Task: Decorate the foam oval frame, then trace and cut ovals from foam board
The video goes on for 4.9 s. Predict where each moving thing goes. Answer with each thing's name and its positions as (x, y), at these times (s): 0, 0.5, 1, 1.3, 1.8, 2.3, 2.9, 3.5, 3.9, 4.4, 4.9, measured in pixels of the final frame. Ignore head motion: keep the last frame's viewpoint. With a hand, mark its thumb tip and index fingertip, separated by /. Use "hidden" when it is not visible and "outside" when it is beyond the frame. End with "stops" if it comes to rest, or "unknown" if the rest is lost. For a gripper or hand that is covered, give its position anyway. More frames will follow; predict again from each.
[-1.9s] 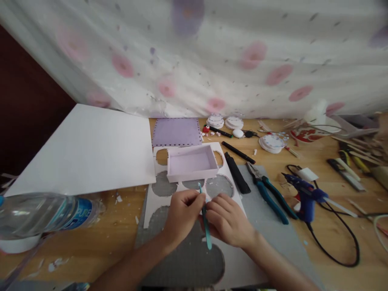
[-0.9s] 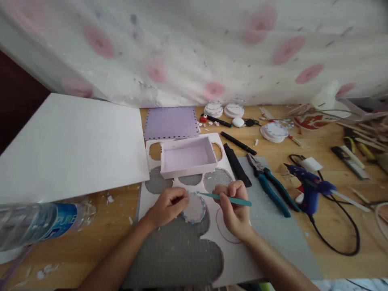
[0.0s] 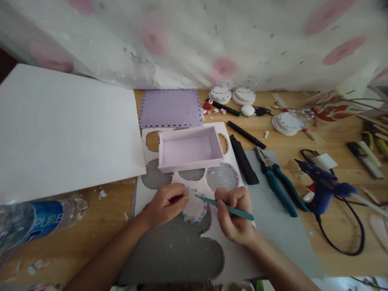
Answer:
teal tweezers: (226, 208) (227, 206) (228, 205) (233, 211) (228, 207) (231, 207) (228, 206) (227, 208) (231, 191) (227, 197) (223, 200)
foam oval frame with blue decorations: (194, 206) (194, 206) (194, 207) (194, 207) (194, 207) (194, 207) (194, 207) (193, 209) (189, 213) stops
right hand: (221, 200)/(230, 209) (222, 199)/(231, 207) (225, 199)/(234, 207) (228, 204)/(238, 211) (224, 200)/(232, 208) (226, 200)/(235, 207) (225, 199)/(233, 207) (224, 201)/(232, 209) (230, 189)/(224, 188) (214, 200)/(217, 197) (211, 202)/(214, 203)

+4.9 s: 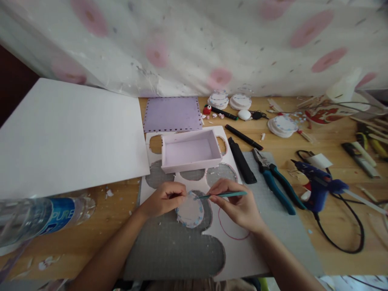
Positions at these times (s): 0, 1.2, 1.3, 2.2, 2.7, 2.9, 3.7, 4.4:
teal tweezers: (222, 196) (226, 193) (227, 194) (223, 197) (219, 198) (219, 199) (231, 187) (226, 196)
foam oval frame with blue decorations: (190, 210) (191, 207) (191, 207) (191, 207) (190, 206) (190, 206) (191, 219) (192, 221)
left hand: (186, 198)/(179, 205) (187, 198)/(179, 206) (187, 198)/(180, 206) (187, 198)/(180, 207) (187, 197)/(180, 206) (187, 198)/(179, 207) (187, 211)/(178, 220) (191, 215)/(182, 224)
right hand: (211, 197)/(214, 198) (213, 194)/(215, 194) (214, 195)/(216, 195) (211, 198)/(213, 198) (209, 199)/(212, 200) (209, 199)/(211, 201) (222, 187)/(229, 187) (213, 200)/(219, 202)

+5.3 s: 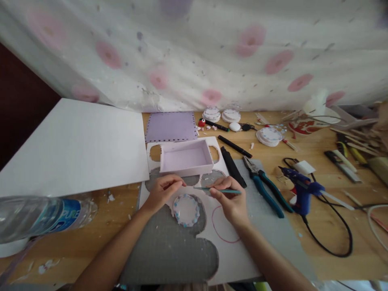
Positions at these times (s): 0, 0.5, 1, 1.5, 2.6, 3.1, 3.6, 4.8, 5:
teal tweezers: (218, 190) (208, 191) (210, 189) (211, 190) (176, 213) (173, 208) (173, 212) stops
blue hot glue gun: (302, 186) (302, 186) (302, 186) (302, 186) (302, 186) (302, 186) (320, 176) (217, 186) (217, 186)
left hand: (181, 182)/(184, 188) (184, 191)/(187, 191) (185, 190)/(188, 191) (186, 190)/(190, 190) (177, 192)/(174, 206) (179, 193)/(174, 204) (181, 194)/(174, 205) (184, 197)/(169, 206) (184, 198)/(170, 206)
right hand: (210, 189)/(219, 192) (201, 190)/(208, 193) (204, 188)/(211, 189) (204, 188)/(211, 191) (207, 223)/(192, 215) unknown

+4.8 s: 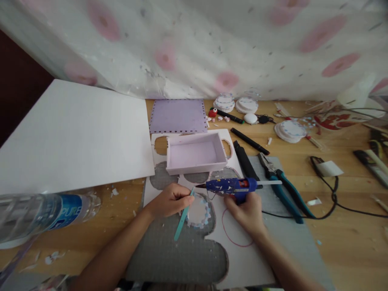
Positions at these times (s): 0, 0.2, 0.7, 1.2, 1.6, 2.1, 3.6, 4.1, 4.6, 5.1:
teal tweezers: (184, 216) (184, 216) (184, 215) (181, 214) (178, 227) (176, 233) (230, 212) (228, 215) stops
blue hot glue gun: (232, 188) (232, 188) (232, 188) (330, 186) (338, 185) (325, 187) stops
left hand: (193, 198)/(177, 207) (193, 198)/(177, 207) (193, 198)/(177, 208) (191, 196)/(181, 206) (189, 200)/(179, 213) (184, 200)/(175, 217) (194, 207)/(190, 211) (194, 204)/(188, 212) stops
right hand: (228, 194)/(237, 205) (228, 194)/(238, 206) (228, 194)/(235, 203) (310, 190)/(327, 191) (314, 189)/(340, 195) (332, 204)/(374, 221) (229, 207)/(237, 212) (226, 208)/(235, 217) (224, 210)/(234, 220) (224, 210)/(233, 220)

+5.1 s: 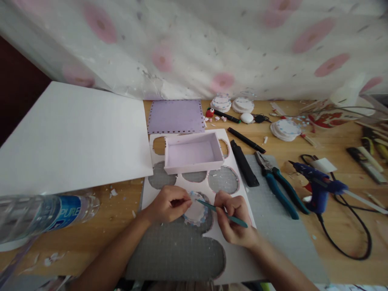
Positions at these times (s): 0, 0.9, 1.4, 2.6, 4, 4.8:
teal tweezers: (222, 213) (232, 199) (225, 204) (222, 212) (224, 208) (223, 206)
foam oval frame with blue decorations: (196, 209) (195, 209) (195, 210) (194, 209) (197, 216) (196, 215)
left hand: (192, 202)/(186, 211) (190, 202)/(186, 210) (190, 201)/(186, 210) (191, 200)/(187, 209) (190, 218)/(193, 198) (200, 220)/(195, 203)
right hand: (221, 207)/(229, 216) (218, 200)/(221, 195) (211, 206)/(212, 205) (210, 213)/(208, 212) (207, 211)/(209, 213) (207, 207)/(209, 213)

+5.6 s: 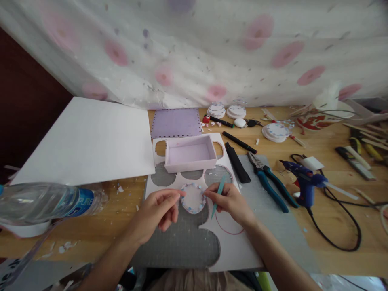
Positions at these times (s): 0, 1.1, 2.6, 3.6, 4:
left hand: (181, 193)/(186, 196) (189, 199)/(190, 203) (189, 196)/(186, 201) (192, 190)/(189, 197) (189, 192)/(188, 198)

